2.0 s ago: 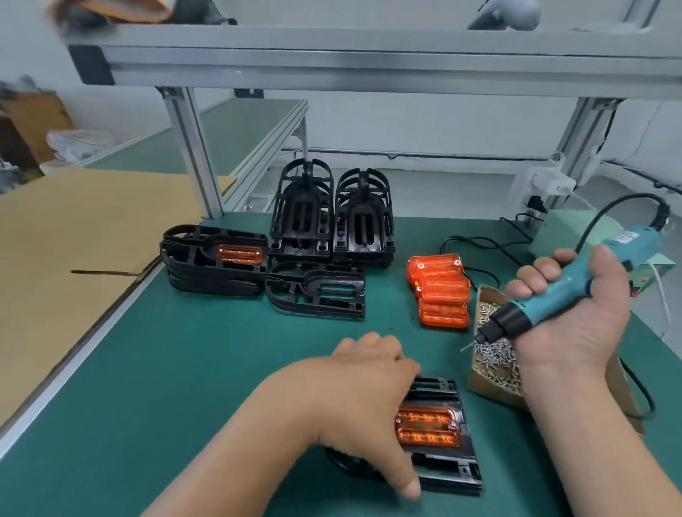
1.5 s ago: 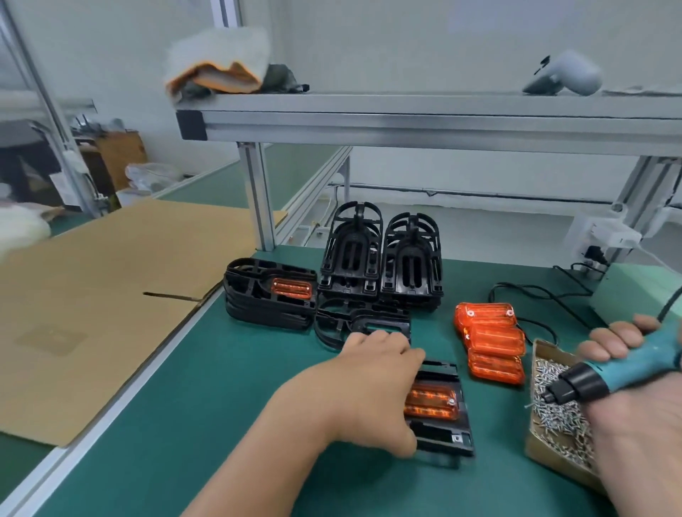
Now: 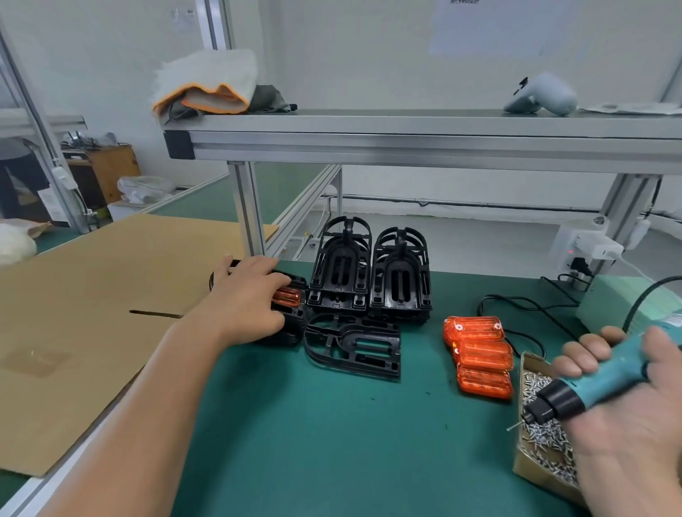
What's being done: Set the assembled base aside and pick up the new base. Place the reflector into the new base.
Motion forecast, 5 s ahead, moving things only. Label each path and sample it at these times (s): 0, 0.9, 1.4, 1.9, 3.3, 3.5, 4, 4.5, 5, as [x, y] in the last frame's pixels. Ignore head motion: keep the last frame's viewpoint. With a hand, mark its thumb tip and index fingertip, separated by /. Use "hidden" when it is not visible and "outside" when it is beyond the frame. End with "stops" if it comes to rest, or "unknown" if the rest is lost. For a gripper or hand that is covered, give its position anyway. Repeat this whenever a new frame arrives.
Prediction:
black plastic base: [354, 345] [411, 421] [459, 504] outside stops
orange reflector: [485, 384] [485, 384] [485, 384] [485, 384] [465, 408] [478, 451] [483, 508] [492, 514] [488, 510]

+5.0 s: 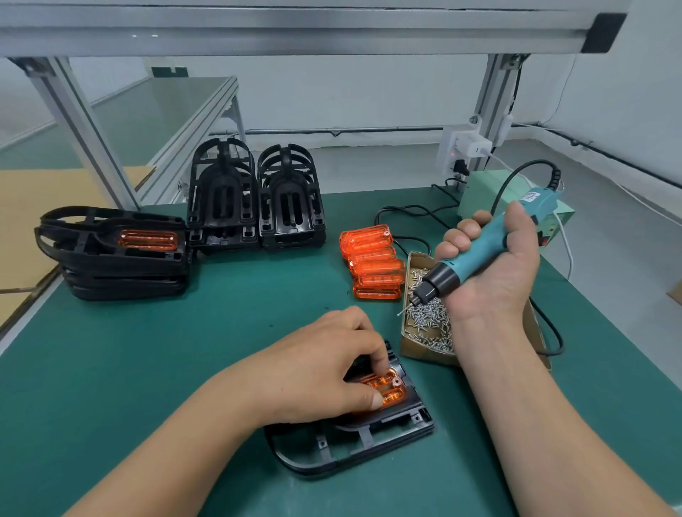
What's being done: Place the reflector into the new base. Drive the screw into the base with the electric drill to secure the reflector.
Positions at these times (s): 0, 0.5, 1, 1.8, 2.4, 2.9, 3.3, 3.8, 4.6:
teal electric screwdriver: [485, 248] [539, 243] [551, 249] [543, 250] [541, 251] [541, 251] [540, 251] [524, 249] [487, 246]
orange reflector: [378, 391] [379, 406] stops
left hand: [385, 396]/[387, 368] [411, 327]/[413, 324] [442, 342]/[446, 330] [434, 325]/[438, 329] [435, 338]/[441, 332] [427, 323]/[441, 328] [428, 322]/[443, 324] [392, 296]/[399, 291] [382, 327]/[389, 317]
right hand: [503, 205]/[479, 220] [582, 204]/[542, 217] [607, 214]/[558, 224] [590, 214]/[548, 225] [588, 215]/[545, 225] [588, 215]/[546, 225] [586, 214]/[545, 224] [566, 208]/[525, 220] [522, 203]/[478, 217]

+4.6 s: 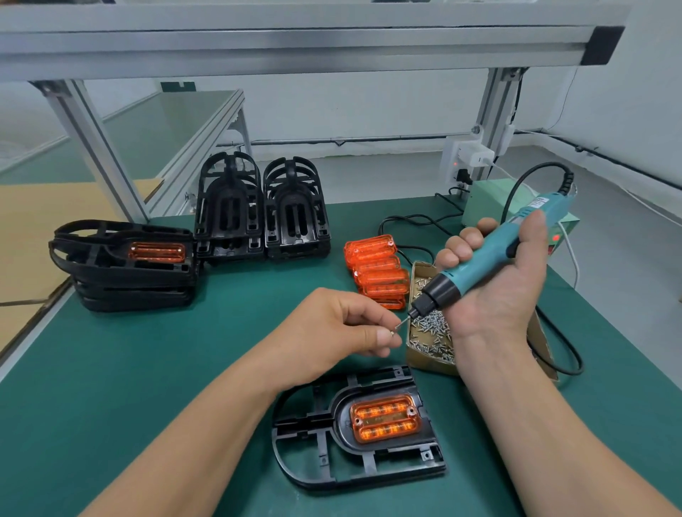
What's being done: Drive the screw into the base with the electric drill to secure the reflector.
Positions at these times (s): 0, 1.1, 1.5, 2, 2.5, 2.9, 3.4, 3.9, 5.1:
teal electric screwdriver: [490, 256] [489, 257] [495, 248] [490, 254] [492, 261] [497, 263] [495, 284] [479, 279] [450, 275]
small silver screw: [394, 330] [396, 331] [392, 320] [385, 308] [391, 313] [406, 341] [419, 401] [413, 408] hidden
left hand: [386, 337]/[394, 327] [389, 332]/[393, 316] [388, 324]/[384, 309] [376, 312]/[374, 297] [371, 307]/[376, 299] [379, 359]/[378, 359] [394, 411]/[378, 368] [395, 411]/[376, 371] [396, 411]/[381, 370]
right hand: [525, 213]/[481, 228] [523, 212]/[480, 228] [535, 208]/[487, 223] [529, 216]/[485, 235] [532, 218]/[490, 239] [527, 218]/[489, 241] [509, 241]/[473, 264] [484, 257]/[440, 267] [427, 291]/[390, 287]

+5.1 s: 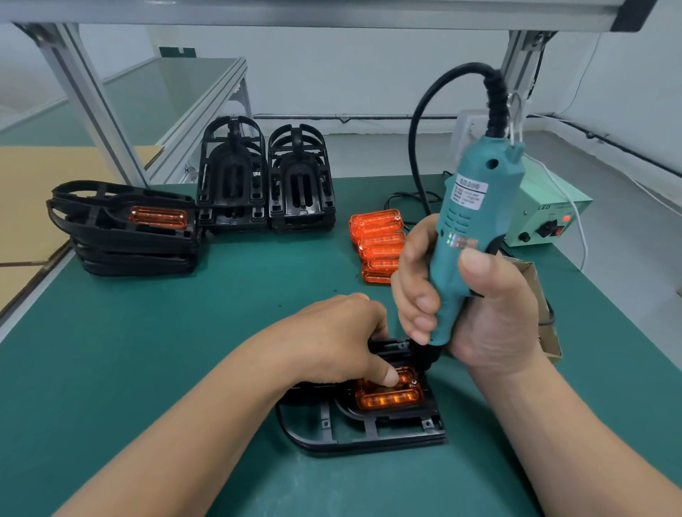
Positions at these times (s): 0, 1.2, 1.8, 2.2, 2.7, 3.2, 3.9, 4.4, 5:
teal electric screwdriver: [467, 240] [502, 247] [514, 244] [511, 243] [507, 243] [508, 242] [517, 229] [518, 235] [496, 247]
small silver screw: hidden hidden hidden [405, 322] [405, 323] [405, 324] [402, 310] [409, 310] [392, 328]
left hand: [398, 381]/[384, 342] [379, 323]/[387, 299] [391, 322]/[407, 314] [400, 331]/[411, 302] [400, 331]/[409, 301] [399, 333]/[407, 306] [398, 318]/[404, 292] [403, 314]/[413, 286] [365, 301]/[375, 298]
right hand: [444, 253]/[401, 254] [527, 204]/[492, 218] [543, 202]/[506, 215] [536, 201]/[498, 215] [534, 201]/[496, 215] [530, 199]/[493, 215] [541, 192]/[499, 209] [535, 199]/[504, 212] [516, 203]/[484, 220]

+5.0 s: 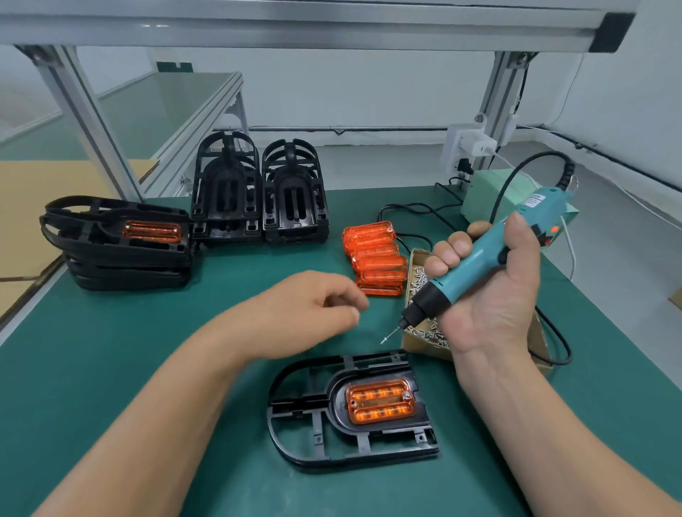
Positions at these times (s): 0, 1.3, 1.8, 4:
teal electric screwdriver: [485, 259] [368, 266] [377, 268] hidden
small silver screw: [385, 340] [343, 402] [342, 405] hidden
left hand: [358, 313]/[368, 310] [342, 375]/[329, 371] [342, 378]/[338, 378] unknown
right hand: [502, 217]/[472, 233] [343, 278]/[320, 282] [331, 291]/[325, 288] unknown

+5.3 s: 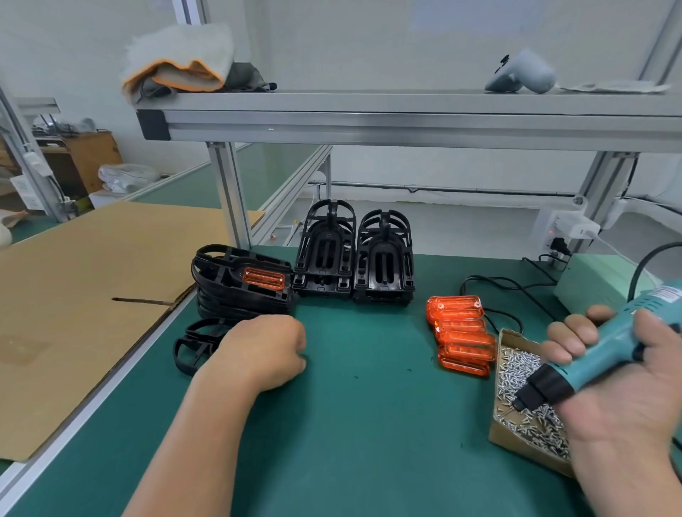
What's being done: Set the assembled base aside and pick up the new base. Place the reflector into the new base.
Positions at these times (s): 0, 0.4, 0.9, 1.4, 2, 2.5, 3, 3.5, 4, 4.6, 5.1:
teal electric screwdriver: hidden [598, 350] [603, 349] [601, 348] [606, 349] stops
black plastic base: [326, 246] [326, 246] [328, 245] [328, 244] [375, 305] [391, 386] [402, 401] [403, 469] [407, 481] stops
orange reflector: [466, 353] [466, 353] [466, 353] [466, 353] [466, 353] [466, 353] [466, 353] [466, 353] [466, 353] [470, 355] [442, 424]

